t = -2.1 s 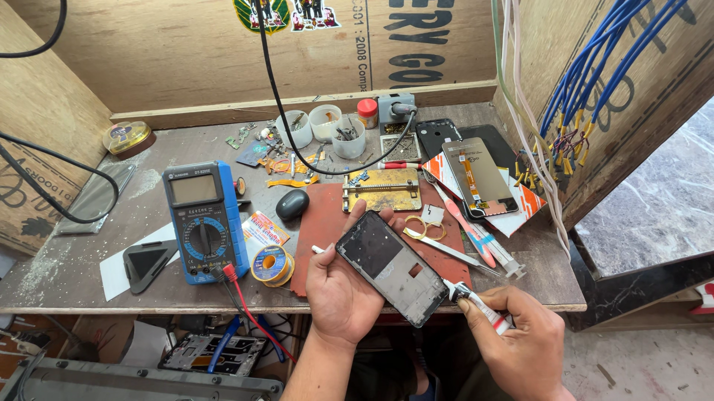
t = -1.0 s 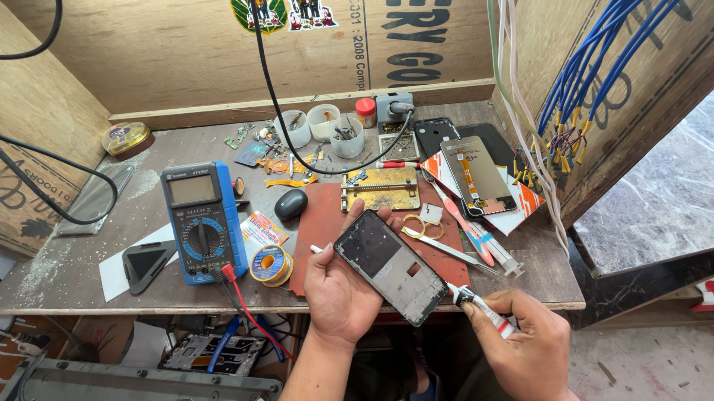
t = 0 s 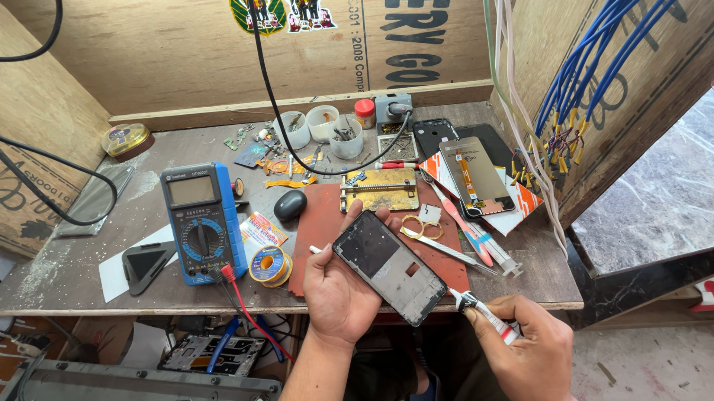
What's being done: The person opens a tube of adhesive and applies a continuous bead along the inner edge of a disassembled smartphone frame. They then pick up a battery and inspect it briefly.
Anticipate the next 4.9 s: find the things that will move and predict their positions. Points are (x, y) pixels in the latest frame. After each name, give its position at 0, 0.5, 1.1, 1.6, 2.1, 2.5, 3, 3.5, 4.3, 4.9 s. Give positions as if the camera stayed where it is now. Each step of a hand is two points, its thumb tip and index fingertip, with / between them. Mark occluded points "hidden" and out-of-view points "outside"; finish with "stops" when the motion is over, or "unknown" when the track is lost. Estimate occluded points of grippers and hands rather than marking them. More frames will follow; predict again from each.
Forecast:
black smartphone frame: (389, 268) (390, 269) (388, 269) (389, 271) (359, 325) (378, 369) (361, 375) (352, 382) (312, 400) (329, 391)
white adhesive tube: (490, 317) (491, 324) (554, 298) (559, 281) (484, 265) (404, 282) (380, 294) (365, 294) (339, 315) (357, 306)
small white tube cap: (316, 250) (316, 250) (316, 250) (316, 250) (316, 250) (316, 250) (316, 250) (316, 250) (311, 254) (372, 238)
left hand: (327, 244)/(361, 202) (329, 245)/(361, 202) (325, 247)/(354, 203) (323, 247)/(352, 201) (287, 309)/(313, 248) (317, 359)/(364, 299) (300, 362)/(365, 313) (289, 360)/(362, 315) (252, 396)/(318, 333) (271, 382)/(336, 326)
right hand: (475, 311)/(487, 312) (479, 323)/(489, 323) (572, 291)/(553, 269) (573, 284)/(536, 254) (492, 276)/(478, 245) (412, 300)/(391, 263) (376, 314)/(350, 273) (351, 316)/(324, 281) (301, 266)/(298, 249) (367, 250)/(356, 234)

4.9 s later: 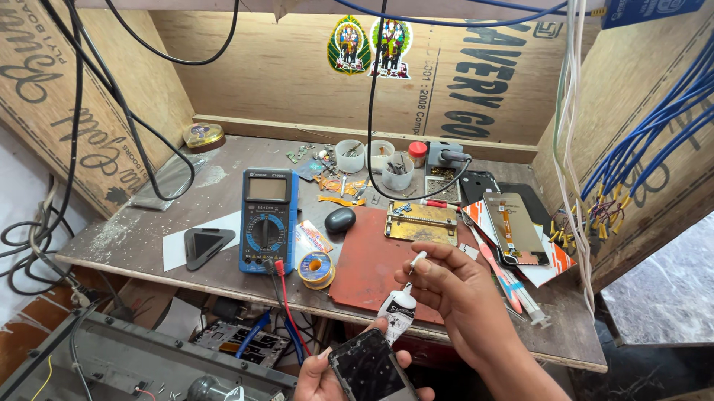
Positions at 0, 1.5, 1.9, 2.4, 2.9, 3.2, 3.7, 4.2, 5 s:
black smartphone frame: (371, 372) (385, 372) (385, 369) (387, 369) (387, 298) (387, 257) (389, 250) (386, 250) (393, 257)
white adhesive tube: (397, 313) (407, 315) (405, 305) (394, 253) (397, 255) hidden hidden hidden hidden
small white tube cap: (418, 260) (429, 271) (423, 256) (380, 222) (370, 223) stops
replacement phone screen: (515, 228) (515, 228) (515, 228) (515, 228) (505, 219) (499, 224) (497, 224) (502, 229) (485, 249)
right hand: (425, 263)/(414, 250) (432, 283)/(426, 265) (417, 290)/(407, 283) (403, 239)/(413, 219) (498, 230)/(522, 216) (494, 243)/(527, 218) (491, 244)/(527, 215) (492, 249)/(530, 210) (494, 270)/(487, 238)

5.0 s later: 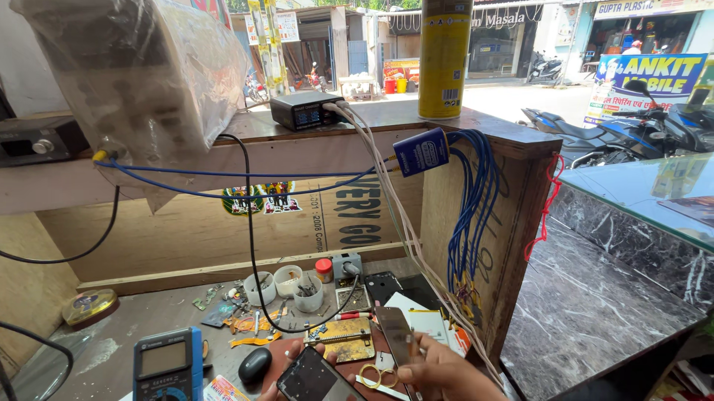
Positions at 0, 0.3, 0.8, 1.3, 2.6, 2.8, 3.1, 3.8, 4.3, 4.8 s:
black smartphone frame: (317, 381) (310, 376) (333, 397) (329, 395) outside stops
replacement phone screen: (398, 343) (410, 360) (430, 390) (379, 383) (336, 394) (335, 393) (330, 395) stops
left hand: (273, 363)/(295, 334) (283, 343)/(307, 329) (274, 369)/(303, 340) (273, 366)/(298, 337) (288, 373)/(300, 347) stops

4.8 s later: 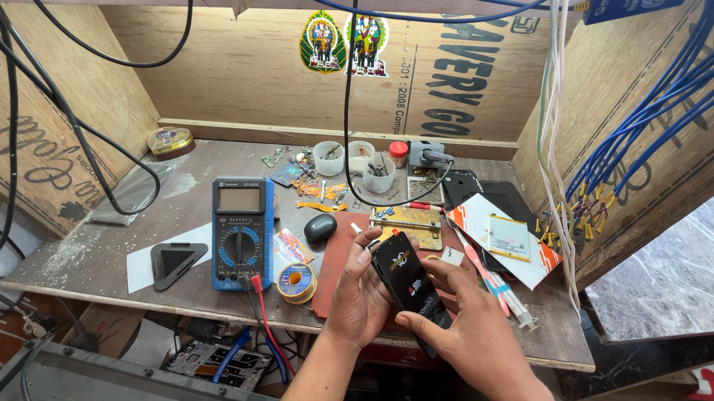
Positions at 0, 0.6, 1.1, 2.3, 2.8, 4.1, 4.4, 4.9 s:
replacement phone screen: (413, 288) (412, 288) (414, 290) (422, 299) (421, 305) (417, 298) (412, 293) (412, 289)
left hand: (364, 252)/(381, 229) (365, 251)/(381, 230) (368, 252)/(380, 244) (409, 267)/(396, 248) (417, 275)/(401, 251) (404, 263)/(388, 245) (396, 258)/(379, 241) (392, 257)/(376, 241)
right hand: (401, 320)/(424, 257) (400, 320)/(416, 265) (401, 322)/(417, 269) (442, 286)/(455, 247) (442, 287)/(454, 243) (439, 299)/(445, 284) (459, 347)/(464, 336) (436, 332)/(462, 298)

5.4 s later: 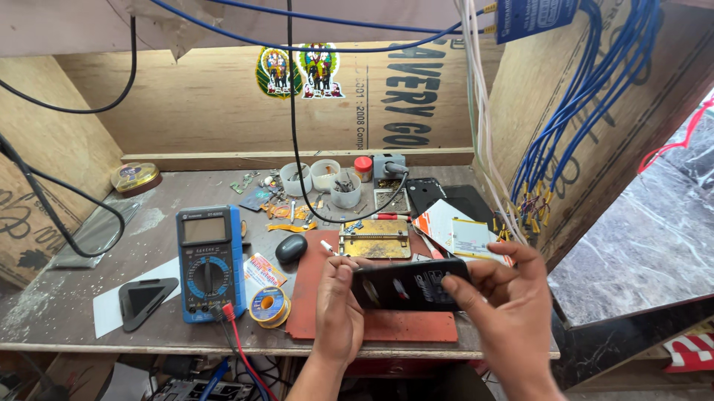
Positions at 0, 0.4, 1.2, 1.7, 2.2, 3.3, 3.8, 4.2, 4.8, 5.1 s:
replacement phone screen: (411, 285) (441, 335) (442, 380) (427, 365) (433, 372) (440, 376) (439, 372) (431, 370) (414, 357) (392, 343)
left hand: (345, 267)/(353, 263) (429, 321)/(429, 293) (442, 347)/(440, 327) (417, 331)/(417, 313) (419, 342)/(419, 319) (420, 349)/(421, 328) (421, 351)/(419, 327) (411, 344)/(409, 324) (396, 323)/(391, 307) (370, 308)/(364, 293)
right hand: (450, 284)/(486, 249) (451, 295)/(469, 243) (456, 344)/(445, 311) (506, 327)/(500, 327) (546, 309)/(454, 306) (515, 368)/(485, 335) (509, 345)/(458, 303) (503, 356)/(484, 330) (456, 362)/(453, 316) outside/(443, 390)

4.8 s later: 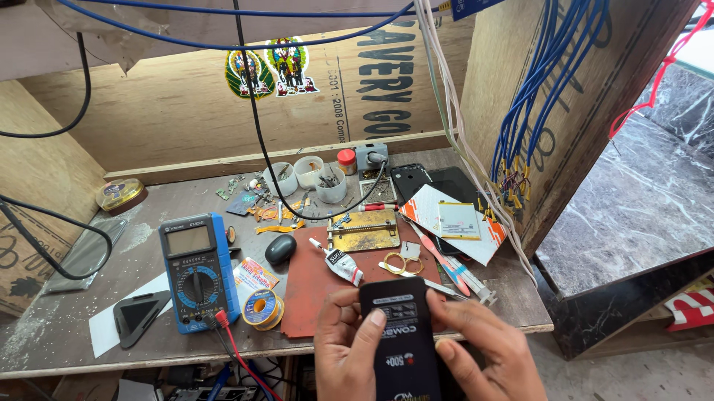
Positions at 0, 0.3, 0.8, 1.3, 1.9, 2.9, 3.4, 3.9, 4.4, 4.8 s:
replacement phone screen: (399, 343) (380, 331) (399, 338) (397, 339) (393, 341) (387, 333) (381, 328) (396, 337) (455, 383) (457, 387)
left hand: (379, 311)/(374, 295) (353, 299)/(347, 285) (365, 304)/(362, 292) (362, 305)/(359, 293) (359, 307)/(354, 295) (356, 302)/(348, 292) (344, 300)/(335, 289) (342, 344)/(327, 326) (449, 384)/(445, 347) (443, 380)/(444, 353)
right hand: (441, 344)/(437, 298) (434, 386)/(437, 372) (506, 342)/(425, 319) (485, 348)/(426, 323) (462, 351)/(428, 332) (432, 365)/(425, 322) (453, 376)/(458, 352) (448, 340)/(470, 288) (455, 363)/(460, 296) (458, 371)/(445, 318)

